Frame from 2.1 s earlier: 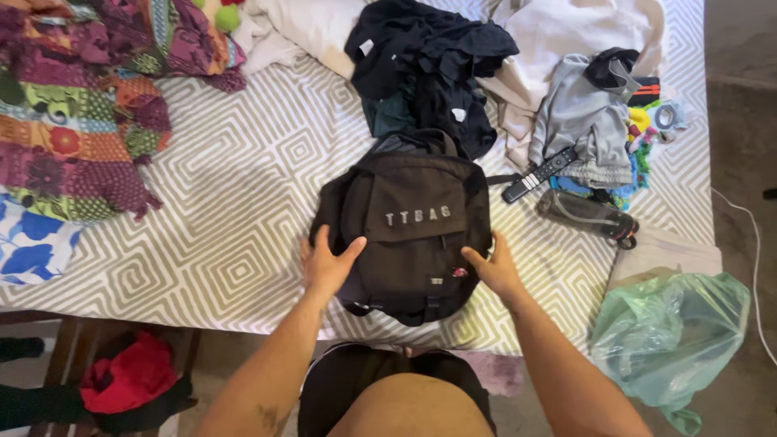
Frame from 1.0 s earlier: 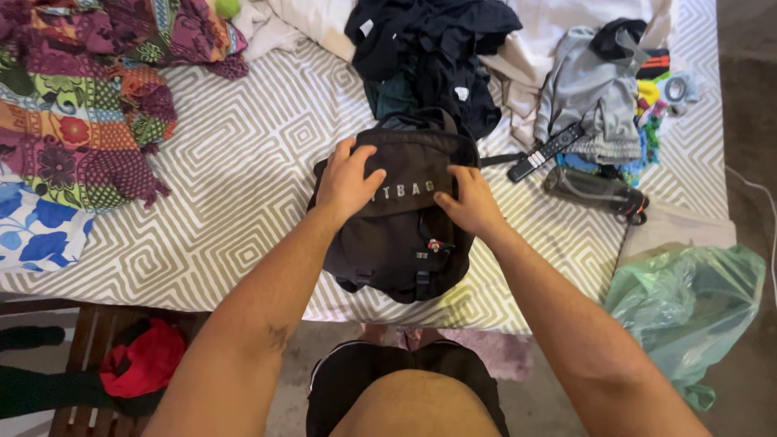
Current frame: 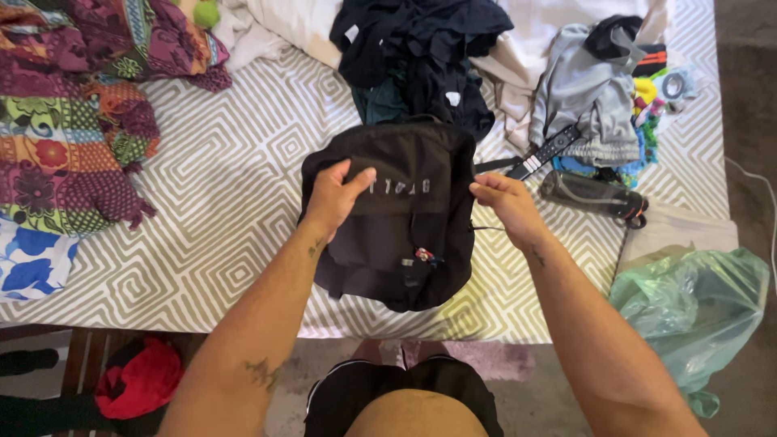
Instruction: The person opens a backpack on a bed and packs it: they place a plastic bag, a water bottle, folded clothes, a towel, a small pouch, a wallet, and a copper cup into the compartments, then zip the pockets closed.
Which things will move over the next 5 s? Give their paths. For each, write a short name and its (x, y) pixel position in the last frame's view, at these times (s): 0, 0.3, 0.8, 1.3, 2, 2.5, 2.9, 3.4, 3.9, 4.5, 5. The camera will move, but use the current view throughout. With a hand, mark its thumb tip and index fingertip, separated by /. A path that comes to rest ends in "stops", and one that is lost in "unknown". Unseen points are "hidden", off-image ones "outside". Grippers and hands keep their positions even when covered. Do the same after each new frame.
black backpack with grey lining: (391, 212) (424, 189) (398, 213) (400, 215) (380, 241) (383, 230) (390, 210) (396, 226) (403, 222) (399, 227) (408, 221)
left hand: (372, 174)/(376, 170) (374, 163)/(382, 127) (322, 203)/(309, 246) (346, 247)/(326, 226) (313, 260)/(310, 249) (388, 249)/(377, 237) (402, 253)/(381, 241) (407, 271)/(394, 258) (353, 219)/(357, 193) (392, 207)/(379, 179) (400, 233)/(394, 177)
right hand: (476, 188)/(471, 190) (506, 157)/(504, 154) (484, 231)/(478, 222) (447, 248)/(432, 239) (396, 215)/(395, 194) (407, 198)/(434, 147) (434, 156)/(451, 125) (463, 162)/(473, 124) (446, 252)/(444, 205) (437, 231)/(434, 175) (456, 225)/(467, 167)

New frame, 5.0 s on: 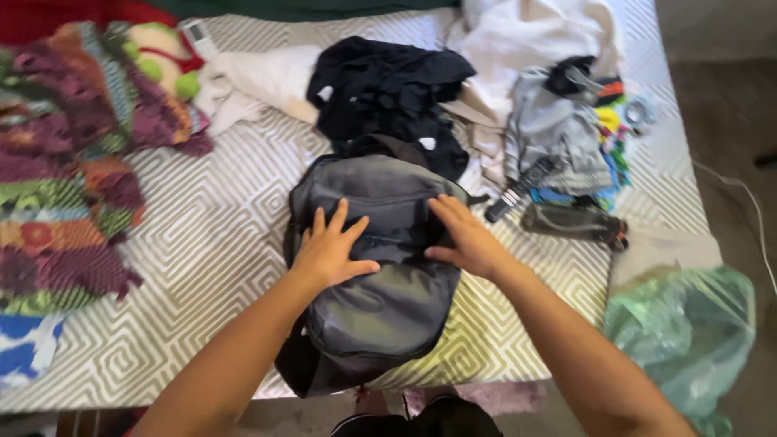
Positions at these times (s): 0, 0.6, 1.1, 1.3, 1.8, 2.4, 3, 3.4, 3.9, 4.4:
green plastic bag with contents: (682, 340) (682, 340) (672, 318) (703, 325) outside (726, 269) (666, 242) (681, 246) (714, 260) (605, 236)
left hand: (376, 272)/(365, 217) (523, 267)/(527, 237) (566, 316)/(560, 287) (578, 316)/(559, 287) (704, 314)/(675, 224) (612, 284)/(594, 214) (576, 297)/(564, 216) (620, 326)/(600, 227) (600, 368)/(610, 225) (520, 224)/(523, 217)
right hand: (430, 257)/(433, 200) (653, 310)/(703, 289) (651, 332)/(668, 319) (684, 332)/(688, 314) (745, 279)/(760, 256) (676, 240)/(704, 211) (598, 235)/(654, 207) (616, 218)/(600, 199) (639, 210)/(619, 193) (569, 239)/(619, 192)

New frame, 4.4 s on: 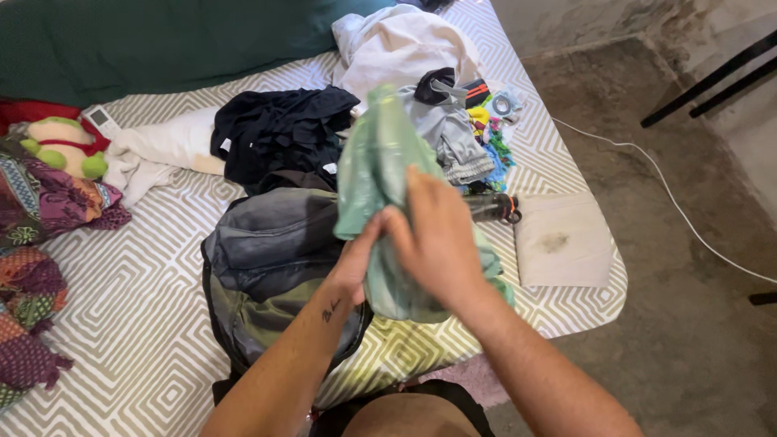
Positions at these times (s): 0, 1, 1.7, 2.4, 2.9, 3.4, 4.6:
black backpack with grey lining: (279, 277) (279, 277) (301, 291) (291, 287) (287, 279) (290, 280) (289, 287)
green plastic bag with contents: (391, 200) (369, 210) (156, 289) (154, 295) (235, 287) (250, 282) (300, 259)
left hand: (377, 215)/(398, 212) (396, 276)/(353, 213) (216, 316)/(207, 299) (197, 326)/(201, 309) (180, 322)/(186, 297) (222, 293)/(216, 265) (293, 300)/(280, 253)
right hand: (387, 213)/(411, 166) (381, 251)/(393, 188) (219, 308)/(208, 258) (232, 317)/(215, 276) (287, 302)/(260, 268) (295, 312)/(270, 257) (371, 242)/(374, 224)

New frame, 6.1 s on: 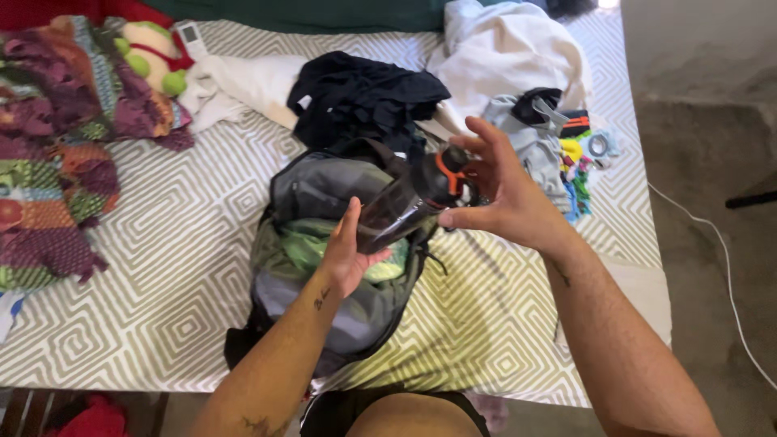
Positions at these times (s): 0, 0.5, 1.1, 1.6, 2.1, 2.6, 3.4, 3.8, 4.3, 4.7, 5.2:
black backpack with grey lining: (338, 255) (338, 255) (338, 255) (334, 237) (333, 240) (323, 243) (324, 251) (318, 246) (317, 247) (317, 248) (307, 251)
dark water bottle with orange-trimmed cap: (410, 200) (348, 206) (442, 211) (470, 220) (451, 218) (478, 217) (416, 193) (416, 195) (421, 192) (421, 192) (402, 208)
left hand: (353, 202)/(379, 205) (306, 208)/(352, 232) (373, 229)/(379, 246) (389, 255)/(383, 250) (399, 256)/(393, 240) (403, 242)/(394, 237) (414, 321)/(400, 288) (317, 272)/(327, 253) (393, 256)/(376, 246) (395, 280)/(391, 267) (406, 288)/(411, 261)
right hand: (444, 222)/(466, 119) (347, 230)/(348, 138) (437, 221)/(454, 161) (472, 227)/(489, 179) (452, 219)/(471, 178) (485, 214)/(509, 179) (424, 188)/(446, 161) (422, 196)/(445, 157) (424, 192)/(447, 154) (424, 190)/(446, 153) (409, 189)/(423, 161)

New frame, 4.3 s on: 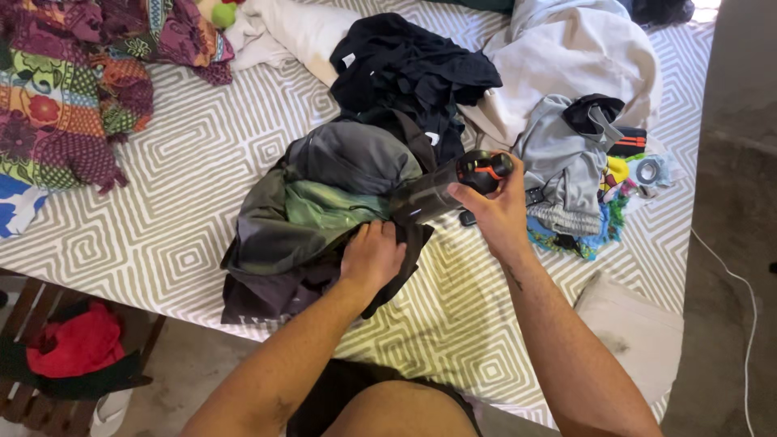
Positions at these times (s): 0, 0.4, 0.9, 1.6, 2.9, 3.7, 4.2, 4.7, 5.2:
black backpack with grey lining: (330, 216) (330, 218) (316, 224) (313, 222) (319, 216) (321, 220) (322, 211) (346, 192) (365, 191)
dark water bottle with orange-trimmed cap: (449, 188) (450, 189) (424, 203) (417, 218) (420, 220) (403, 235) (399, 251) (424, 242) (424, 242)
grey shorts with black lining: (567, 164) (567, 164) (567, 164) (567, 164) (567, 164) (567, 164) (567, 164) (567, 164) (557, 152)
left hand: (404, 245)/(389, 230) (399, 269)/(399, 255) (408, 280)/(420, 255) (355, 271)/(358, 245) (391, 287)/(399, 271) (372, 229)/(362, 235) (381, 228)/(373, 234) (385, 234)/(376, 231) (415, 206)/(403, 201)
right hand: (453, 188)/(488, 156) (454, 187)/(488, 154) (440, 182)/(462, 156) (424, 197)/(448, 175) (438, 190)/(449, 178) (411, 251)/(401, 194) (408, 268)/(394, 228) (445, 261)/(456, 212) (539, 233)/(543, 217)

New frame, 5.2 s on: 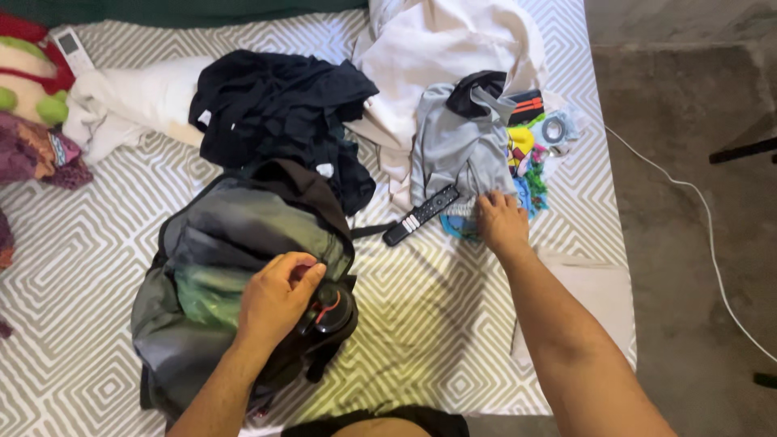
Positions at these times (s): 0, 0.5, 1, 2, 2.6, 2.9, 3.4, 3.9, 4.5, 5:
black backpack with grey lining: (243, 291) (262, 308) stops
grey shorts with black lining: (464, 143) (487, 153) (479, 242) (521, 188) (527, 232) (534, 228) (532, 263) (524, 219) (454, 307) (454, 263)
left hand: (321, 267)/(311, 262) (428, 210)/(415, 172) (472, 148)/(472, 132) (389, 100)/(400, 84) (387, 176)/(385, 151) (407, 101)/(407, 111) (575, 251)/(583, 201) (521, 179)/(523, 144) (391, 361)/(406, 348) (416, 255)/(403, 224)
right hand: (481, 221)/(479, 204) (530, 125)/(525, 116) (583, 171)/(589, 153) (739, 197)/(703, 181) (694, 266)/(698, 248) (761, 228)/(746, 218) (605, 258)/(581, 223) (620, 223)/(628, 189) (471, 387)/(466, 363) (489, 267)/(506, 240)

